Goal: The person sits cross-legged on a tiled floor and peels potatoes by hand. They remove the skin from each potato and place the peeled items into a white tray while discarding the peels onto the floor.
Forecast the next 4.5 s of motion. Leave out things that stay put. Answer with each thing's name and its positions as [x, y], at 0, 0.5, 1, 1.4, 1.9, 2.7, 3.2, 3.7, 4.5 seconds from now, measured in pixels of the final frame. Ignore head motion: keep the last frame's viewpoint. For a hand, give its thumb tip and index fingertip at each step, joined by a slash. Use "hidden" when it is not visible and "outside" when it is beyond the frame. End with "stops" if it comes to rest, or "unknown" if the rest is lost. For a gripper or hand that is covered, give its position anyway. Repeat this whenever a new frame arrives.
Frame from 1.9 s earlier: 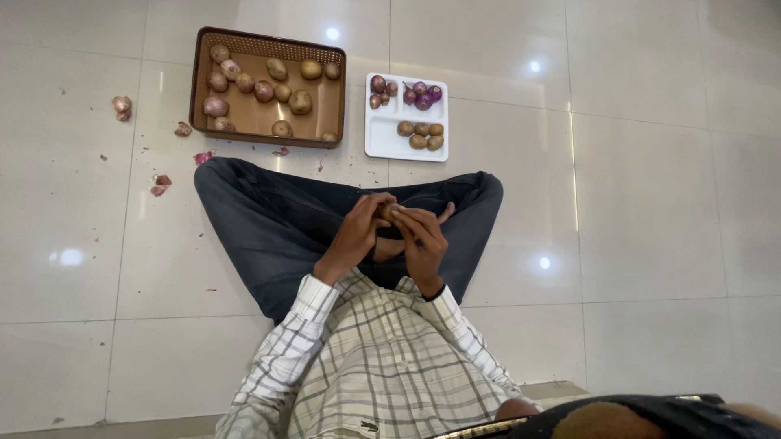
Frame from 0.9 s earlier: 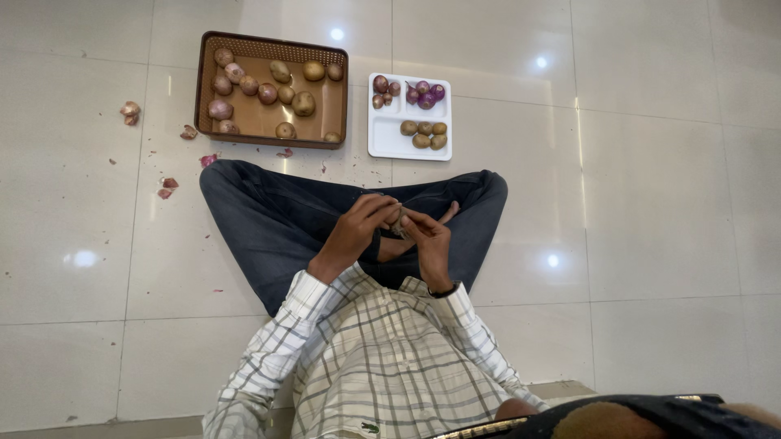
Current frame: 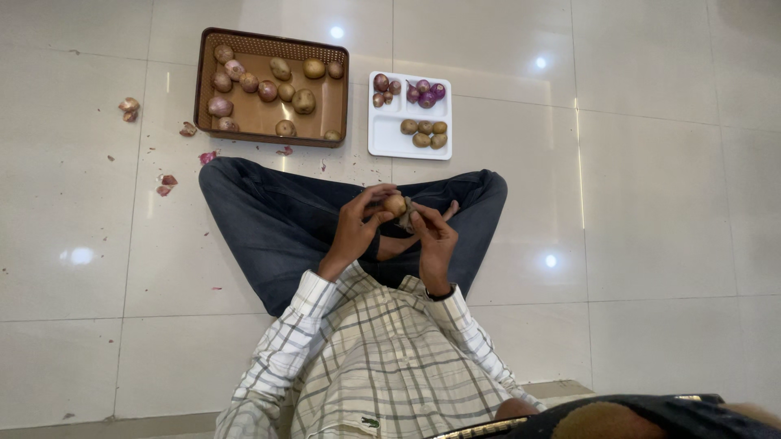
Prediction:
left hand: [393, 213]/[396, 187] [392, 209]/[400, 195] [400, 216]/[407, 195] [399, 217]/[404, 197] [391, 219]/[406, 194] [383, 220]/[402, 196] [385, 223]/[401, 202] [388, 219]/[396, 198] [386, 216]/[391, 197]

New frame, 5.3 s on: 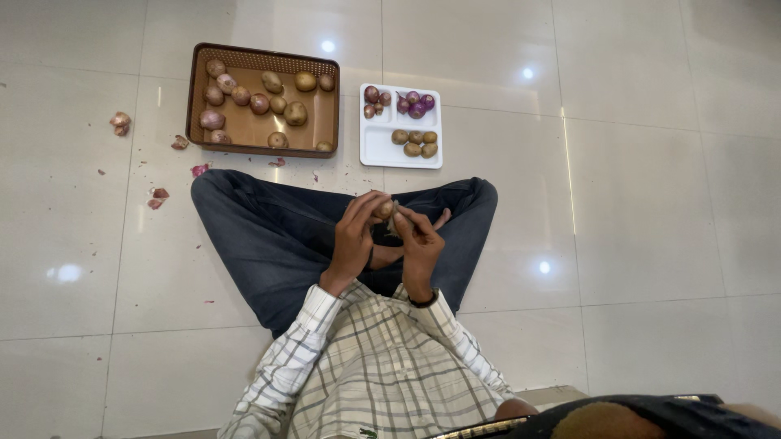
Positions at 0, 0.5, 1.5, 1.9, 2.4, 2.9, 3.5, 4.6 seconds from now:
left hand: [370, 216]/[387, 196] [372, 221]/[380, 194] [385, 219]/[384, 190] [394, 235]/[397, 203] [389, 222]/[389, 202] [387, 220]/[385, 197] [397, 232]/[392, 210] [383, 232]/[387, 206]

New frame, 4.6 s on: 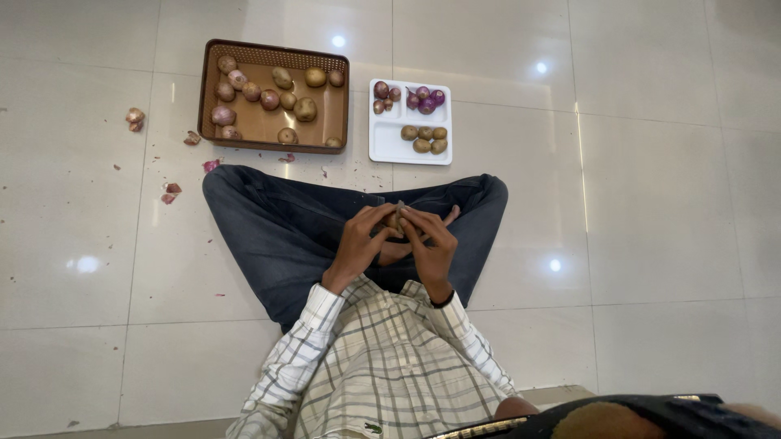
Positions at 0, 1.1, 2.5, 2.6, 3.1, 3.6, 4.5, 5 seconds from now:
small brown potato: [394, 221] [400, 216] [404, 215] [405, 219] [406, 218] [410, 219] [403, 211] [404, 221]
small grey scrubbing pad: [400, 215] [406, 213] [418, 215] [417, 217] [416, 229] [425, 215] [414, 234] [414, 220]
left hand: [390, 230]/[394, 204] [398, 229]/[402, 203] [399, 226]/[407, 204] [400, 228]/[407, 208] [397, 226]/[407, 205] [406, 232]/[414, 208] [405, 223]/[404, 200] [411, 236]/[408, 209]
right hand: [403, 222]/[406, 209] [413, 223]/[413, 206] [416, 233]/[423, 213] [415, 235]/[419, 215] [422, 228]/[418, 216] [436, 223]/[430, 208] [419, 232]/[417, 223] [417, 234]/[419, 220]

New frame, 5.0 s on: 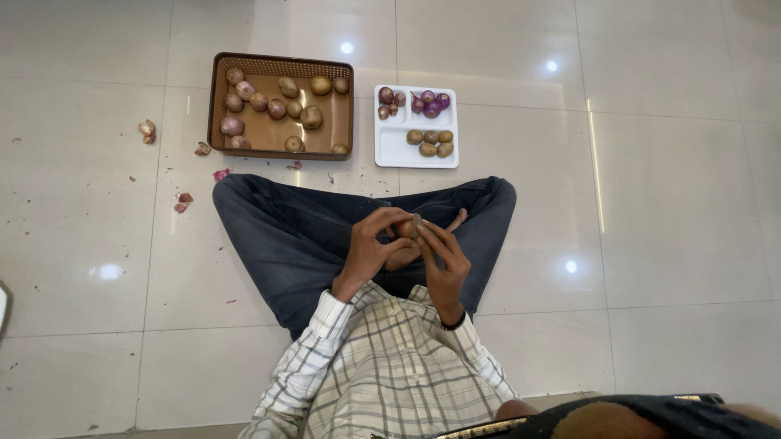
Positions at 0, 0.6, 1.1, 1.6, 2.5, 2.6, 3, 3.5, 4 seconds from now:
small brown potato: [406, 228] [413, 236] [406, 225] [402, 207] [405, 198] [410, 204] [450, 226] [424, 230] [335, 226]
small grey scrubbing pad: [416, 227] [425, 235] [416, 222] [415, 201] [413, 184] [419, 189] [463, 228] [437, 225] [344, 218]
left hand: [413, 242]/[410, 216] [413, 249]/[422, 230] [409, 238]/[407, 213] [404, 217]/[402, 198] [403, 197]/[405, 189] [409, 199]/[414, 200] [446, 237]/[444, 224] [416, 222]/[427, 221] [341, 228]/[337, 211]
right hand: [420, 240]/[421, 226] [428, 236]/[422, 225] [424, 230]/[423, 219] [415, 218]/[421, 202] [413, 202]/[415, 182] [426, 205]/[420, 186] [466, 226]/[464, 214] [442, 242]/[442, 223] [353, 225]/[346, 208]

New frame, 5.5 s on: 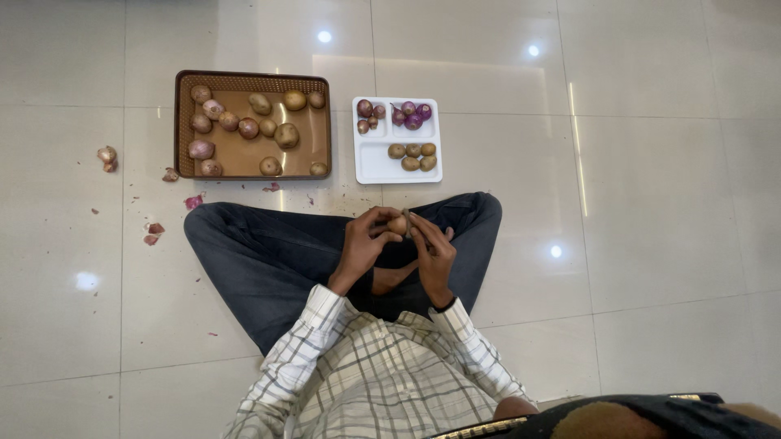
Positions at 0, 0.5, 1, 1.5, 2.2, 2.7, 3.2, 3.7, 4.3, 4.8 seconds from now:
right hand: [413, 230]/[414, 216] [419, 237]/[421, 224] [419, 235]/[419, 220] [406, 232]/[407, 218] [407, 240]/[409, 229] [409, 234]/[411, 223] [408, 238]/[408, 229] stops

